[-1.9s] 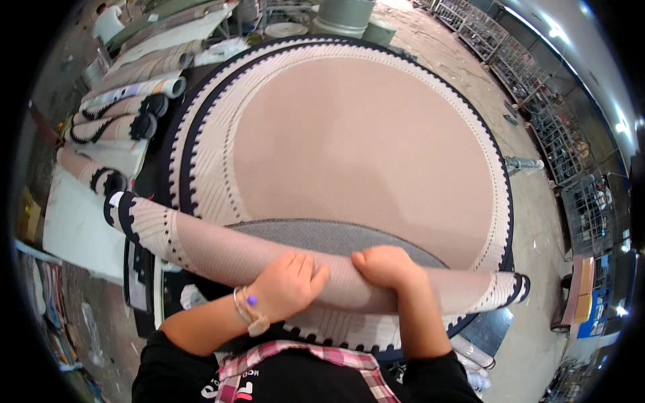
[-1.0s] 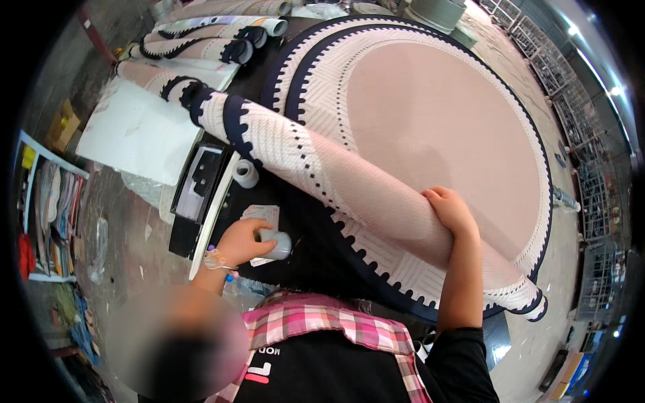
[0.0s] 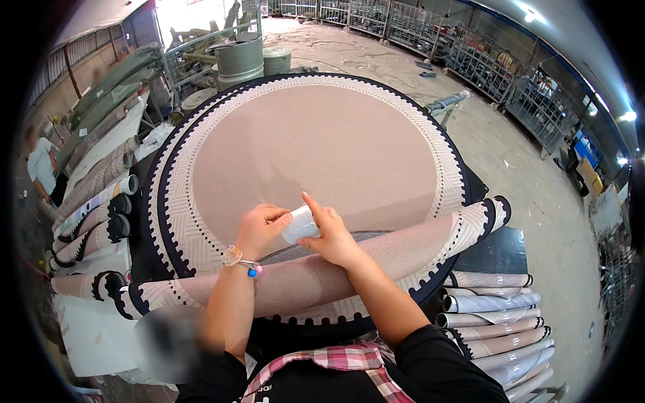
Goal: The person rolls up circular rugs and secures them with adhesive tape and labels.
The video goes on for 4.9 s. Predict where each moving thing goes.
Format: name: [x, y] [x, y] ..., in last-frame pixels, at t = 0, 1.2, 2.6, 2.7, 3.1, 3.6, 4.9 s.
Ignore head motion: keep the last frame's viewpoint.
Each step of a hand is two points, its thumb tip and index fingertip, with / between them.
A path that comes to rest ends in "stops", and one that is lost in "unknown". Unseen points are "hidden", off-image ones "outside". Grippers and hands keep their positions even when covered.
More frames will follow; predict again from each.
round pink rug with navy edge: [317, 277] [321, 279] [299, 166] [295, 168] [306, 270] [269, 209] [282, 267]
roll of clear tape: [300, 225] [348, 329] [302, 198] [296, 209] [334, 323] [303, 257] hidden
left hand: [286, 218]/[285, 217] [304, 252]/[285, 260] [285, 153]/[282, 156] [288, 160]/[285, 161] [309, 302]/[308, 272] [285, 205]/[276, 181] [312, 289]/[308, 272]
right hand: [301, 245]/[304, 196] [342, 320]/[345, 290] [300, 184]/[293, 197] [303, 190]/[294, 201] [334, 315]/[333, 304] [304, 242]/[309, 235] [481, 201]/[473, 199]

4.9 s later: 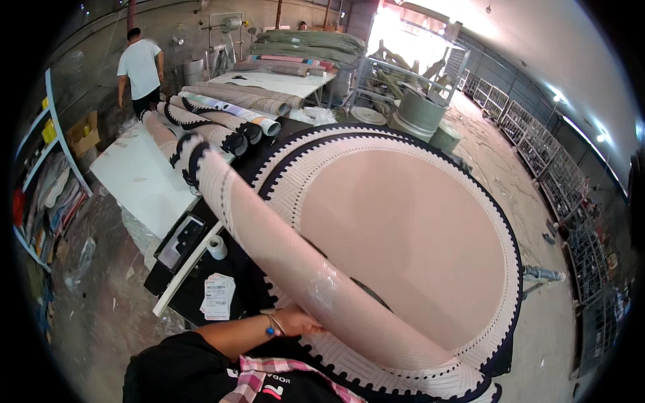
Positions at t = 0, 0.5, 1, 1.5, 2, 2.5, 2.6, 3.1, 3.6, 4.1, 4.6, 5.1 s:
round pink rug with navy edge: [322, 287] [227, 61] [248, 86] stops
round pink rug with navy edge: [403, 247] [403, 247] [403, 247] [398, 249] [399, 247] [425, 244] [433, 261] [431, 277] [321, 226] [305, 223] [344, 223] [340, 231]
roll of clear tape: hidden [326, 149] [214, 261] [206, 283] [204, 291] stops
left hand: [324, 321]/[334, 309] [238, 159]/[248, 144] [229, 279]/[217, 249] [220, 300]/[216, 274] [237, 296]/[237, 277] [275, 274]/[263, 247] [295, 292]/[285, 262] [321, 318]/[328, 302] [225, 235]/[243, 238] [237, 265]/[238, 257] [256, 273]/[255, 263] [263, 292]/[261, 280]
right hand: [496, 374]/[492, 368] [351, 140]/[363, 131] [235, 247]/[237, 241] [422, 369]/[441, 369] [465, 386]/[460, 381] [529, 360]/[524, 358] [520, 375]/[520, 372] [481, 331]/[489, 320] [324, 385]/[331, 372] [325, 379]/[332, 361] [342, 362]/[352, 346] [387, 335]/[397, 326]

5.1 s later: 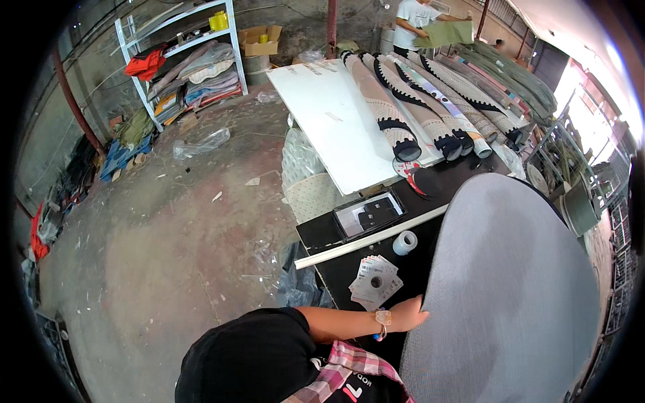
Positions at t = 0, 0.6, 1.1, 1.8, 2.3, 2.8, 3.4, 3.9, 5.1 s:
round pink rug with navy edge: [504, 297] [495, 317] [495, 317] [495, 317] [495, 317] [495, 317] [495, 317] [495, 317] [500, 327]
black rectangular label: hidden hidden hidden hidden [418, 254] [425, 337] [439, 325] [500, 336] [500, 336]
left hand: [429, 314]/[430, 300] [355, 240]/[356, 238] [358, 232]/[355, 231] [359, 226]/[358, 226] [393, 244]/[389, 242] [403, 324]/[402, 322] [393, 273]/[389, 274] [383, 314]/[405, 304] [447, 337]/[450, 323]
right hand: [471, 399]/[477, 395] [457, 360]/[463, 352] [460, 357]/[471, 349] [454, 358]/[470, 353] [444, 347]/[464, 342] [433, 344]/[427, 349] [450, 333]/[443, 339] [419, 399]/[442, 391] outside

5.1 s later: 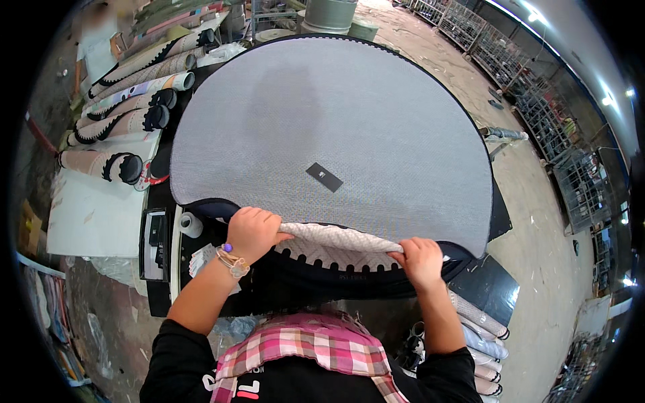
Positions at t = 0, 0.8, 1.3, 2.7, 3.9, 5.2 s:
round pink rug with navy edge: [333, 161] [341, 147] [349, 157] [347, 126] [323, 232] [326, 168]
roll of clear tape: [205, 278] [205, 278] [205, 278] [205, 278] [205, 278] [220, 268]
left hand: [289, 237]/[271, 231] [310, 220]/[289, 202] [318, 199]/[317, 170] [330, 128]/[336, 99] [328, 255]/[328, 242] [234, 282]/[219, 259]
right hand: [390, 255]/[403, 246] [387, 233]/[400, 215] [377, 204]/[384, 182] [360, 122]/[369, 112] [363, 267]/[372, 237] [365, 162]/[375, 170]

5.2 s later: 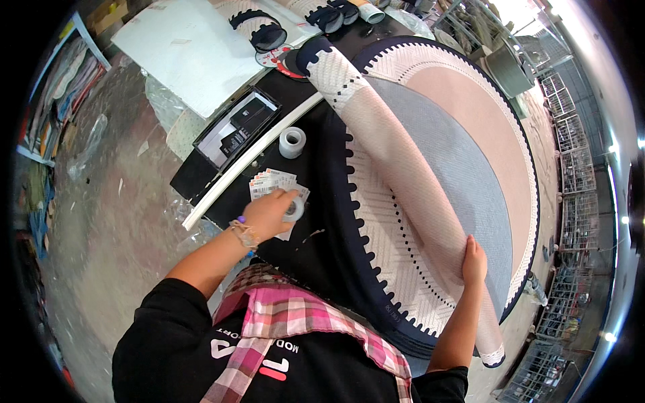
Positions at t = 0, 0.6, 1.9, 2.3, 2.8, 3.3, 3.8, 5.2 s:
round pink rug with navy edge: [423, 196] [422, 193] [384, 200] [414, 196] [462, 213] [485, 192] [489, 190] [412, 223]
roll of clear tape: [292, 208] [299, 218] [299, 218] hidden hidden hidden hidden [304, 222]
white printed label: hidden [270, 185] [326, 94] hidden hidden hidden hidden hidden
left hand: [289, 226]/[294, 195] [265, 198]/[262, 182] [303, 64]/[303, 61] [431, 237]/[453, 224] [457, 209]/[458, 191] [476, 189]/[490, 171] [482, 182]/[491, 170] [304, 229]/[302, 202]
right hand: [472, 236]/[466, 244] [472, 240]/[467, 245] [460, 267]/[459, 264] [465, 240]/[458, 248] [471, 251]/[485, 247] [501, 186]/[497, 193] [489, 203]/[474, 195] [455, 240]/[451, 234]

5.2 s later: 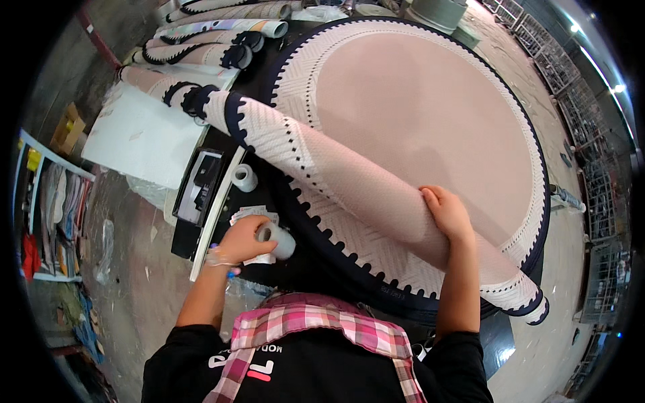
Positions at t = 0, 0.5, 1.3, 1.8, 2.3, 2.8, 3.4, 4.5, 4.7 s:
round pink rug with navy edge: [373, 196] [408, 230] [421, 244] [438, 199] [427, 229] [409, 242] [414, 243] [451, 154] [451, 136]
roll of clear tape: [276, 240] [435, 199] [382, 293] [388, 263] [451, 209] [437, 247] [383, 298] [428, 207] [440, 175]
left hand: [274, 246]/[267, 223] [442, 201]/[458, 190] [423, 213]/[396, 207] [427, 171]/[417, 167] [395, 240]/[406, 219] [425, 217]/[412, 209] [419, 210]/[402, 204] [448, 143]/[446, 135] [458, 130]/[449, 128]
right hand: [426, 192]/[424, 188] [427, 214]/[469, 185] [390, 288]/[416, 265] [394, 248]/[418, 227] [480, 192]/[481, 186] [468, 234]/[471, 224] [395, 287]/[422, 270] [436, 187]/[460, 171] [448, 159]/[470, 156]

